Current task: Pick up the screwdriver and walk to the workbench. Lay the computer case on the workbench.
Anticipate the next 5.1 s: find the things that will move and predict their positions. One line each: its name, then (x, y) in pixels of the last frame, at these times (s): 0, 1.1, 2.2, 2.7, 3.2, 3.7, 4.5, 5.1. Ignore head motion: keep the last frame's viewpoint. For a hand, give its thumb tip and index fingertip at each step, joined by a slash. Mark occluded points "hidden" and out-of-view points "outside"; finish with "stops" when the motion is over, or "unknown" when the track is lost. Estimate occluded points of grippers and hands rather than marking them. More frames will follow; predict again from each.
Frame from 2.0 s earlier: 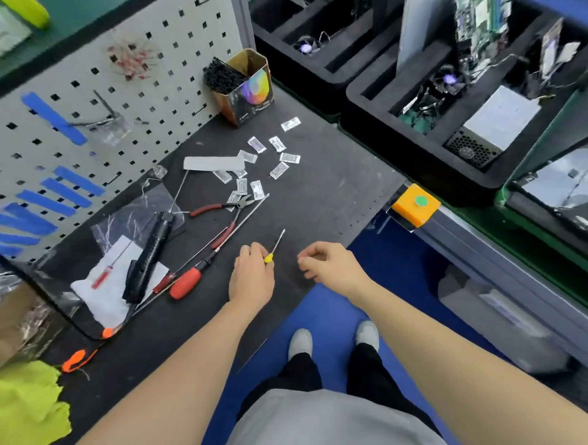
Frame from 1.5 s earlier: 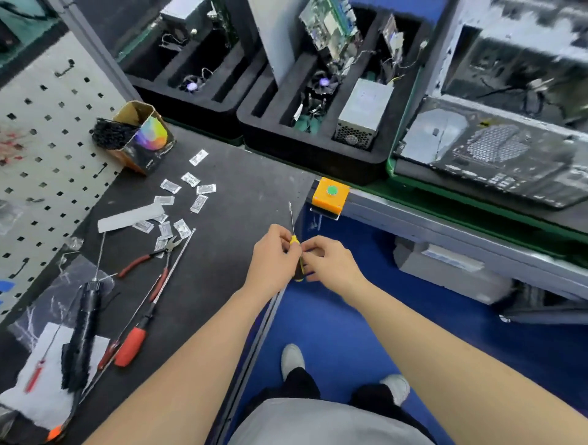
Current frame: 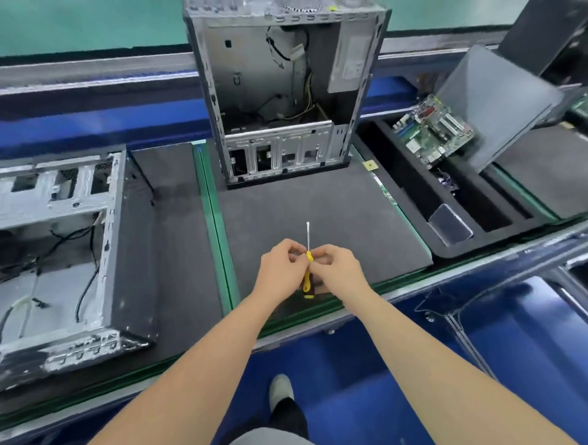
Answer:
yellow and black screwdriver: (309, 263) (246, 249) hidden hidden hidden hidden (220, 260) (220, 260)
open computer case with power supply: (283, 90) (283, 90) (283, 90) (280, 89) (278, 91) (293, 114) (312, 137) (328, 131)
left hand: (304, 253)/(305, 250) (242, 237)/(241, 235) (260, 167)/(257, 155) (289, 138)/(277, 123) (284, 137)/(274, 138) (295, 165)/(282, 166) (301, 193)/(294, 189) (263, 178)/(230, 188)
right hand: (307, 263)/(308, 256) (249, 249)/(245, 241) (289, 170)/(287, 158) (306, 131)/(314, 118) (303, 131)/(321, 134) (315, 159)/(330, 158) (336, 194)/(347, 183) (383, 166)/(397, 172)

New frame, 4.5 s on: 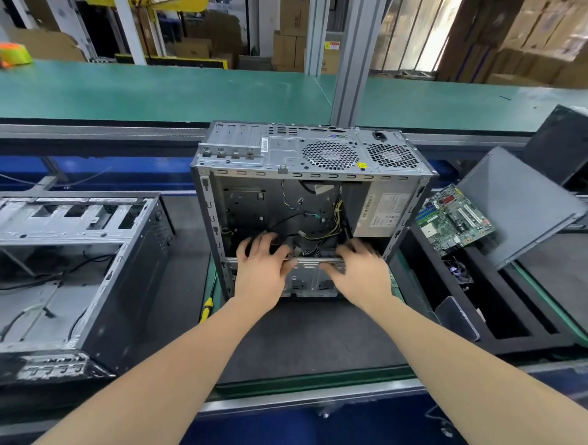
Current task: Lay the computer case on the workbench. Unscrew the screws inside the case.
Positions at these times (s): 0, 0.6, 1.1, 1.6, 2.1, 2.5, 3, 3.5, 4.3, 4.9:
yellow and black screwdriver: (207, 309) (207, 309) (207, 309) (207, 309) (207, 309) (207, 309) (207, 309) (207, 309) (210, 298) (197, 244)
open computer case with power supply: (311, 211) (312, 212) (305, 212) (307, 209) (314, 230) (308, 232) (307, 239) (303, 242) stops
left hand: (289, 261)/(285, 255) (246, 243)/(215, 248) (240, 245)/(223, 238) (221, 241)/(218, 235) (232, 220)/(231, 227) (235, 222)/(234, 228) (236, 224)/(234, 228) (220, 231)/(231, 237) (212, 303)/(202, 300) (190, 233)/(189, 232)
right hand: (324, 267)/(338, 258) (363, 250)/(375, 259) (372, 256)/(388, 234) (382, 248)/(393, 233) (392, 231)/(393, 221) (375, 224)/(376, 220) (368, 225)/(372, 222) (330, 217)/(336, 207) (238, 261)/(228, 259) (234, 247)/(231, 243)

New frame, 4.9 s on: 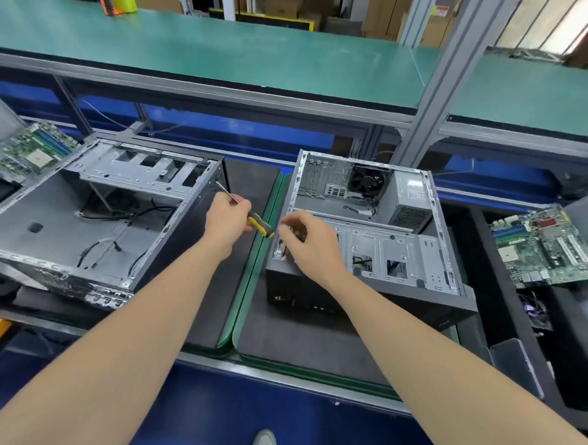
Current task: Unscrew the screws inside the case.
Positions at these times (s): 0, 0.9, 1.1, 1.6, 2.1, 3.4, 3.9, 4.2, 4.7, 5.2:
yellow and black screwdriver: (248, 217) (373, 181) (360, 183) (353, 189) (351, 192) (352, 191) (348, 189) (348, 190) (343, 188) (348, 192)
left hand: (244, 205)/(243, 204) (329, 205)/(352, 202) (315, 208)/(348, 207) (315, 216)/(344, 213) (318, 217)/(342, 216) (347, 231)/(337, 225) (347, 231)/(333, 224) (345, 230)/(335, 223) (345, 227)/(331, 224) (334, 227)/(344, 221)
right hand: (283, 229)/(282, 224) (362, 160)/(372, 171) (352, 163)/(363, 172) (350, 172)/(360, 181) (348, 179)/(356, 182) (343, 176)/(353, 182) (345, 164)/(360, 178) (341, 166)/(367, 175) (354, 149)/(340, 178) (347, 157)/(365, 178)

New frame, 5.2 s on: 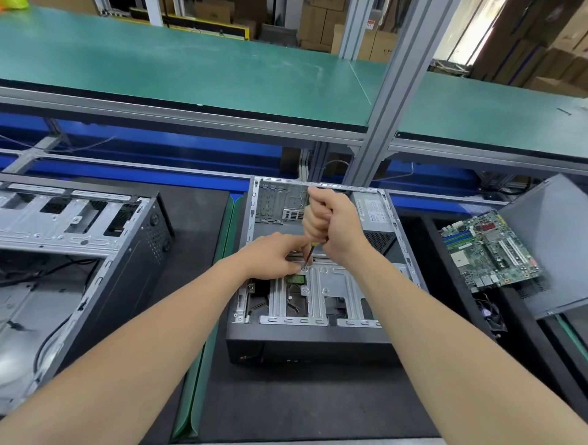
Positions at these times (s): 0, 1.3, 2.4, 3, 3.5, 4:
left hand: (299, 266)/(309, 257) (306, 264)/(312, 264) (310, 249)/(288, 262) (304, 251)/(289, 263) (314, 255)/(286, 261) (304, 251)/(289, 261)
right hand: (309, 193)/(331, 217) (288, 192)/(317, 213) (293, 191)/(324, 215) (324, 185)/(321, 218) (304, 191)/(322, 214) (316, 206)/(312, 216)

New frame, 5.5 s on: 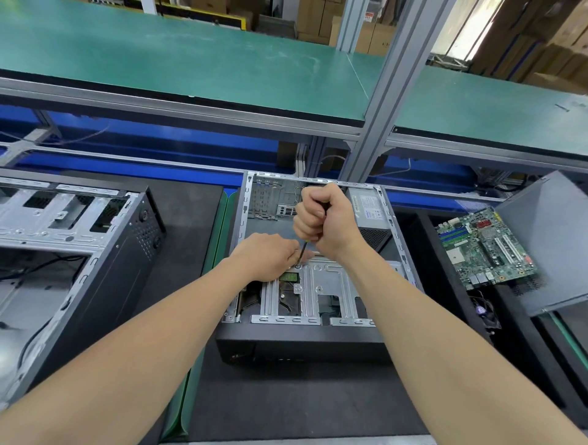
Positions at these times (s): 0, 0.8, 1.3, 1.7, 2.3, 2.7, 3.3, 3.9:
yellow and black screwdriver: (309, 233) (304, 230) (304, 229) (304, 227) (302, 228) (294, 227) (304, 230) hidden
left hand: (304, 249)/(279, 257) (295, 247)/(280, 258) (308, 252)/(279, 258) (299, 246)/(282, 258) (304, 251)/(279, 259) (290, 251)/(280, 259) (305, 253)/(279, 260) (291, 247)/(280, 259)
right hand: (308, 199)/(320, 213) (303, 199)/(307, 219) (295, 195)/(310, 210) (312, 184)/(297, 206) (288, 196)/(301, 213) (297, 188)/(282, 212) (287, 196)/(306, 212) (314, 199)/(304, 213)

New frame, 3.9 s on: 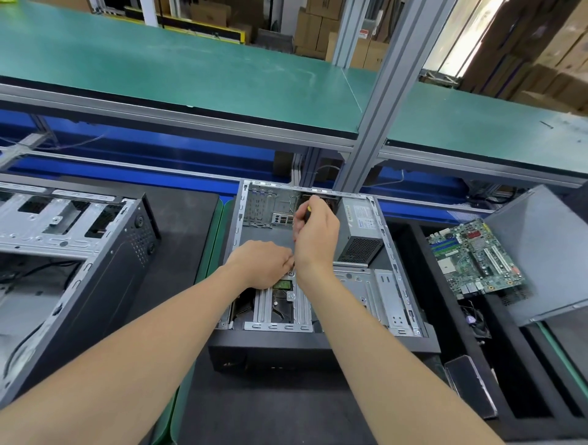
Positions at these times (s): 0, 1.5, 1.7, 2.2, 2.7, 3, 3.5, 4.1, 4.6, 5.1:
yellow and black screwdriver: hidden (299, 237) (297, 235) (298, 236) (298, 238) (295, 237) (300, 239) (298, 237) (294, 237) (310, 232)
left hand: (285, 255)/(273, 267) (290, 254)/(273, 266) (290, 253)/(273, 266) (277, 258)/(272, 267) (296, 258)/(273, 267) (293, 256)/(273, 266) (290, 257)/(276, 267) (296, 255)/(275, 266) (286, 257)/(273, 267) (287, 274)/(294, 271)
right hand: (307, 208)/(298, 222) (290, 196)/(303, 222) (287, 197)/(296, 220) (309, 204)/(298, 219) (288, 206)/(306, 219) (282, 196)/(290, 216) (296, 196)/(298, 223) (299, 190)/(291, 213) (280, 202)/(288, 219) (303, 192)/(313, 206)

